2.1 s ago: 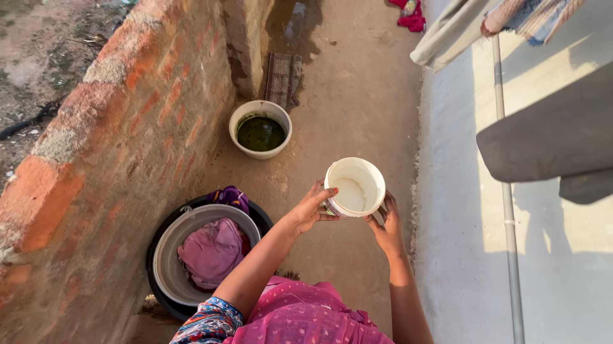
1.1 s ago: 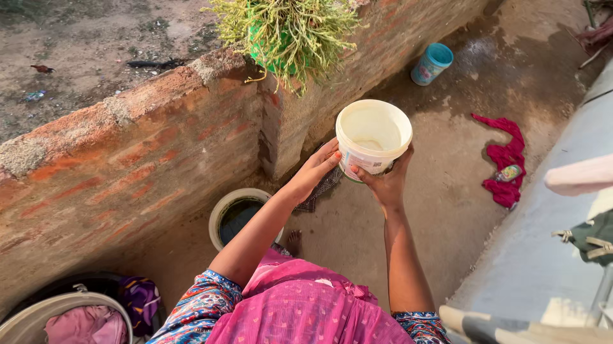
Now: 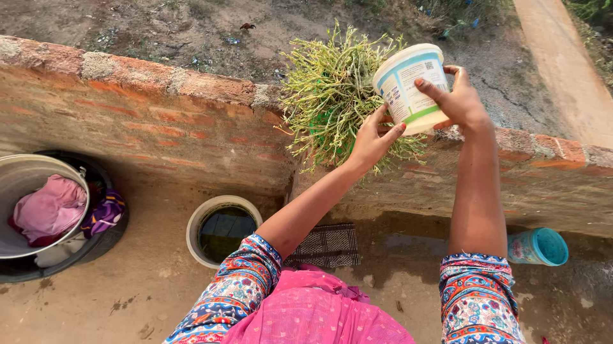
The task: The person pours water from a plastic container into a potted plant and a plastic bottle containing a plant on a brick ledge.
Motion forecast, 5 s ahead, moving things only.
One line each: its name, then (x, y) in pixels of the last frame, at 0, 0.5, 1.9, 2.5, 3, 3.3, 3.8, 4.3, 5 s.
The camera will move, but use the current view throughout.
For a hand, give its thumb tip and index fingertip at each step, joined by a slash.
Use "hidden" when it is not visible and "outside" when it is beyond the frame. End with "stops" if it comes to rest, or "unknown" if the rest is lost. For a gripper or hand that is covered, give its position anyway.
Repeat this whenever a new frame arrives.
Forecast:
white plastic Hatsun curd tub: (414, 90) (404, 77) (52, 269) outside outside outside outside outside outside
left hand: (403, 126)/(385, 102) (381, 116)/(377, 96) outside/(21, 272) outside outside outside outside outside outside
right hand: (416, 83)/(450, 70) (401, 59)/(433, 54) (93, 281)/(93, 249) outside outside outside outside outside outside

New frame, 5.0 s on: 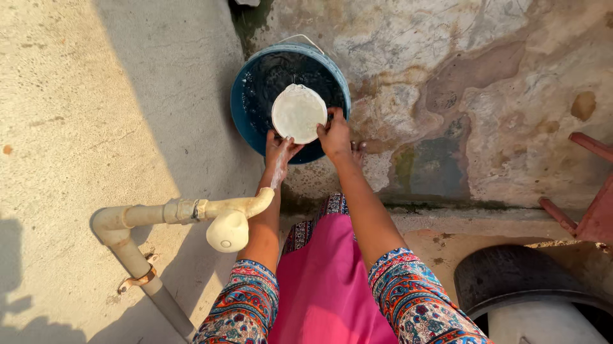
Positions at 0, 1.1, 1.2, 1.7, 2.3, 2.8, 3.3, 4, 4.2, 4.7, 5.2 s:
white plastic Hatsun curd tub: (300, 115) outside outside outside outside outside outside outside outside outside outside
left hand: (293, 133)/(285, 126) outside outside outside outside outside outside outside outside outside outside
right hand: (319, 126)/(329, 112) outside outside outside outside outside outside outside outside outside outside

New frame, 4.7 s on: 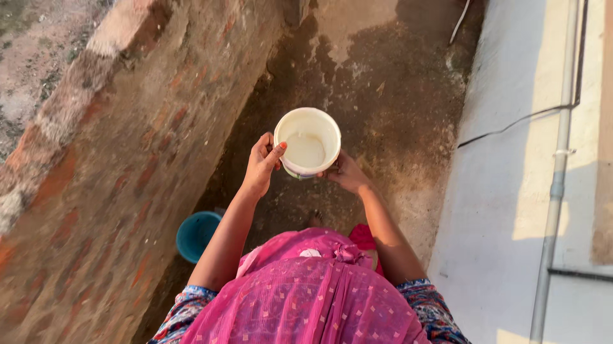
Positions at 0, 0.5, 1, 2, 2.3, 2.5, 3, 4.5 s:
white plastic Hatsun curd tub: (306, 143) outside outside outside outside outside outside outside
left hand: (284, 139)/(276, 147) outside outside outside outside outside outside outside
right hand: (321, 176)/(323, 149) (350, 29)/(350, 17) outside outside outside outside outside outside

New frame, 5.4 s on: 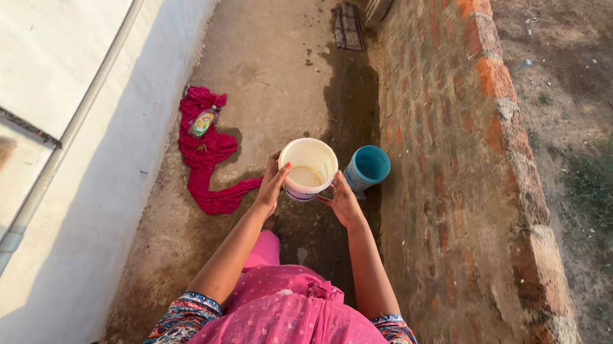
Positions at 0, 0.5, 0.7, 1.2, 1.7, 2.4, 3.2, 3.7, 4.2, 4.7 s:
white plastic Hatsun curd tub: (307, 170) (330, 39) (341, 20) outside outside outside outside outside outside outside
left hand: (289, 165)/(286, 150) (312, 22)/(311, 29) outside/(325, 8) outside outside outside outside outside outside outside
right hand: (341, 172)/(328, 166) (335, 64)/(347, 46) (345, 41)/(353, 31) outside outside outside outside outside outside outside

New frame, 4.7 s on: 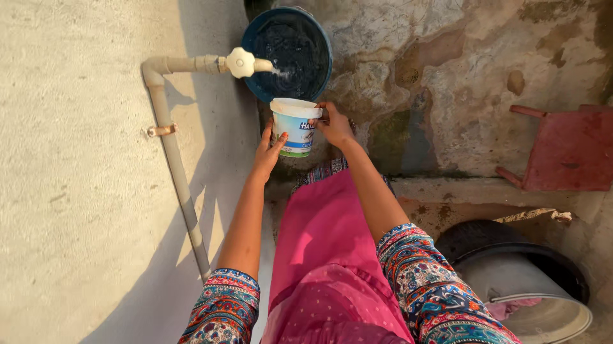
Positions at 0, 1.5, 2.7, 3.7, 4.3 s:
white plastic Hatsun curd tub: (295, 128) (286, 85) (437, 295) outside outside
left hand: (286, 130)/(272, 115) (275, 94)/(278, 97) (424, 290)/(439, 277) outside outside
right hand: (311, 118)/(319, 104) (294, 107)/(295, 104) (394, 305)/(430, 308) outside outside

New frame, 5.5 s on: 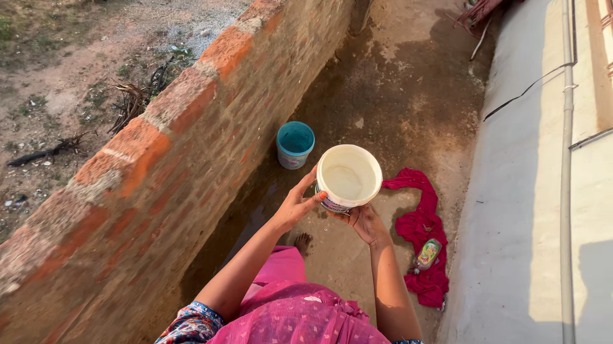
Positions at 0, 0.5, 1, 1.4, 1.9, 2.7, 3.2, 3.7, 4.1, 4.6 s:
white plastic Hatsun curd tub: (347, 179) (406, 64) outside outside outside outside outside outside outside outside
left hand: (325, 195)/(320, 164) (396, 63)/(387, 51) outside outside outside outside outside outside outside outside
right hand: (368, 200)/(346, 184) (421, 80)/(405, 77) (438, 15)/(431, 14) outside outside outside outside outside outside outside

